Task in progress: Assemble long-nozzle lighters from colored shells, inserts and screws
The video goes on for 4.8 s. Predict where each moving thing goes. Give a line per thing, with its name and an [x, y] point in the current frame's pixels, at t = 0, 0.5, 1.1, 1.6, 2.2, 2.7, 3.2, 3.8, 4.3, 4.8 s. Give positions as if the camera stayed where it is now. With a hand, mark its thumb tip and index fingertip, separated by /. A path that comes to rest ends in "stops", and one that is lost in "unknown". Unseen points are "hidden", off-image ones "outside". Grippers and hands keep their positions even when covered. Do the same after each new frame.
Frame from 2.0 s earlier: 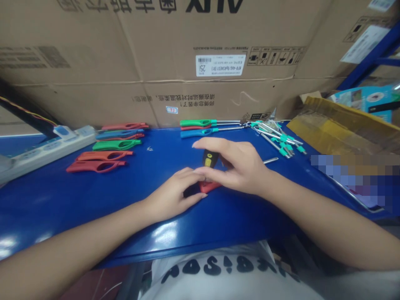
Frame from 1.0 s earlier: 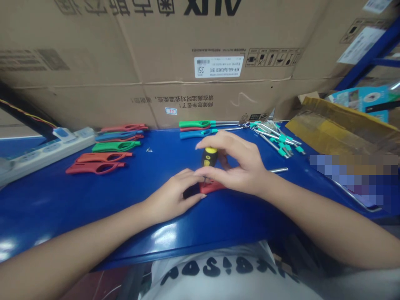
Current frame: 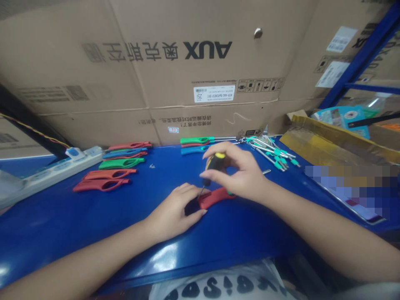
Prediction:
red long-nozzle lighter: [217, 196] [221, 190] [197, 146] stops
black and yellow screwdriver: [212, 168] [261, 141] [264, 154] [260, 155] [256, 155] hidden hidden [261, 157] stops
blue lighter shell base half: [124, 154] [124, 154] [124, 154] [124, 154] [124, 154] [124, 154] [121, 149] [223, 182] [218, 168] [221, 176]
blue lighter shell cover half: [124, 152] [124, 152] [124, 152] [124, 152] [124, 152] [124, 152] [121, 147] [223, 181] [216, 163] [215, 165]
left hand: [205, 210]/[210, 196] [208, 200]/[210, 186] [187, 152]/[186, 152] [188, 149]/[190, 144] [189, 149]/[189, 145] [137, 148]/[134, 146] [134, 145]/[129, 142] [218, 184]/[217, 183] [213, 172]/[213, 159] [204, 171]/[212, 158]
right hand: [202, 177]/[206, 161] [251, 142]/[251, 140] [260, 157]/[254, 154] [257, 158]/[254, 154] [251, 157]/[251, 154] [235, 163]/[233, 166] [233, 165]/[231, 168] [220, 187]/[220, 184] [230, 164]/[232, 166] [231, 167]/[238, 173]

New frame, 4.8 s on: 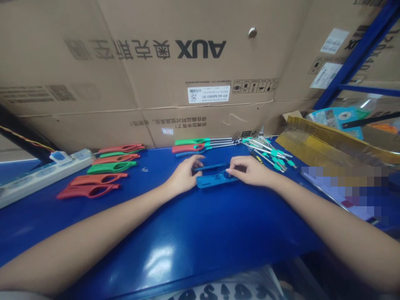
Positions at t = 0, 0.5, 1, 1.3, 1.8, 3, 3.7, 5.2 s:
blue lighter shell base half: [216, 181] [217, 183] [217, 183] [217, 183] [217, 183] hidden [192, 195] [190, 198]
blue lighter shell cover half: [211, 167] [213, 169] [217, 169] [216, 169] [209, 172] [188, 182] stops
metal nozzle with green collar and wires: hidden hidden hidden hidden [266, 146] [224, 168] [224, 178] [223, 189]
left hand: [199, 174]/[207, 160] [201, 169]/[210, 166] [198, 180]/[216, 174] [195, 180]/[214, 173] [190, 186]/[207, 179] unknown
right hand: [226, 170]/[233, 176] [226, 177]/[225, 170] [244, 152]/[242, 152] [261, 148]/[261, 143] [259, 149]/[263, 146] [224, 172]/[225, 174] [220, 182]/[222, 180] [221, 190]/[223, 194]

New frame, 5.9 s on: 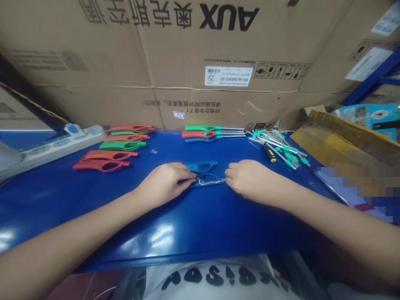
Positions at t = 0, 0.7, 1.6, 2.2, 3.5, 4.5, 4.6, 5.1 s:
metal nozzle with green collar and wires: [228, 178] [235, 178] [237, 177] [238, 176] [237, 174] [232, 176] stops
left hand: [194, 180]/[199, 180] [195, 182]/[199, 183] [193, 190]/[198, 184] [194, 189]/[201, 182] [196, 191]/[206, 181] [194, 195]/[209, 189] stops
right hand: [234, 182]/[237, 187] [213, 186]/[214, 185] [213, 183]/[205, 178] [214, 187]/[201, 181] [217, 183]/[211, 184] [220, 181]/[218, 184] stops

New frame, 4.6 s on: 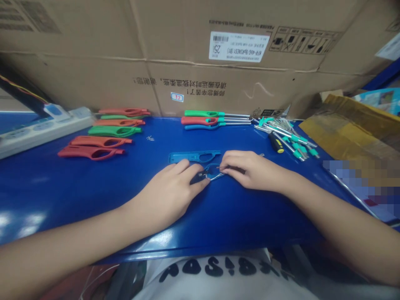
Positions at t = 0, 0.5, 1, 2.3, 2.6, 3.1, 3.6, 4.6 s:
metal nozzle with green collar and wires: [236, 167] [236, 166] [234, 160] [234, 157] stops

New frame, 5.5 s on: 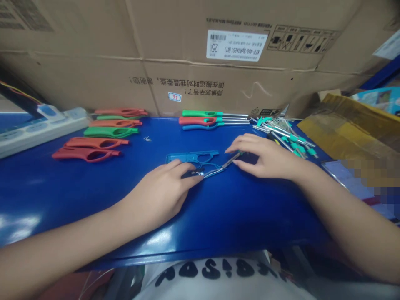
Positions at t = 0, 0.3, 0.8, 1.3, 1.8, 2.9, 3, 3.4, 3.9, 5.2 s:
blue lighter shell base half: [201, 172] [201, 171] [201, 172] [204, 173] [202, 174] [205, 172] [205, 172] [208, 175] [202, 178] [208, 176]
metal nozzle with green collar and wires: [234, 158] [235, 163] [235, 166] [237, 169] [237, 169] [251, 172] stops
clear plastic fuel insert: hidden hidden hidden hidden hidden hidden hidden [243, 129] [198, 163] [173, 145]
left hand: [188, 184]/[204, 178] [188, 182]/[204, 178] [187, 180]/[205, 177] [192, 180]/[202, 176] [194, 182]/[203, 170] [195, 179]/[205, 171] [195, 179]/[206, 171] [199, 183]/[211, 172] [205, 169]/[206, 171] [197, 174]/[206, 165]
right hand: [235, 163]/[224, 157] [230, 164]/[226, 167] [230, 166]/[230, 171] [225, 174]/[226, 171] [224, 170]/[222, 173] [246, 139]/[244, 139] [255, 133]/[253, 130] [247, 133]/[246, 135] [209, 176]/[209, 173] [261, 126]/[257, 125]

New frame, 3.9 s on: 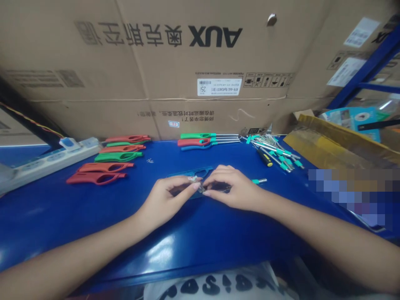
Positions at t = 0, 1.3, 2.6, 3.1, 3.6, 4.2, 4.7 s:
blue lighter shell base half: [199, 193] [204, 191] [208, 191] [208, 190] [205, 190] [204, 191] [202, 192]
clear plastic fuel insert: [195, 180] [174, 166] stops
small green trigger insert: hidden hidden [243, 149] [232, 160] [226, 166] [214, 187] [210, 188]
left hand: [200, 185]/[202, 187] [194, 190]/[202, 182] [200, 199]/[208, 199] [201, 196]/[207, 195] [203, 196]/[204, 196] [203, 195]/[202, 195] [201, 196]/[203, 188]
right hand: [205, 191]/[205, 188] [250, 143]/[247, 142] [239, 151]/[241, 150] [233, 160]/[227, 159] [230, 170]/[234, 170] [221, 189]/[222, 192] [219, 190]/[216, 194]

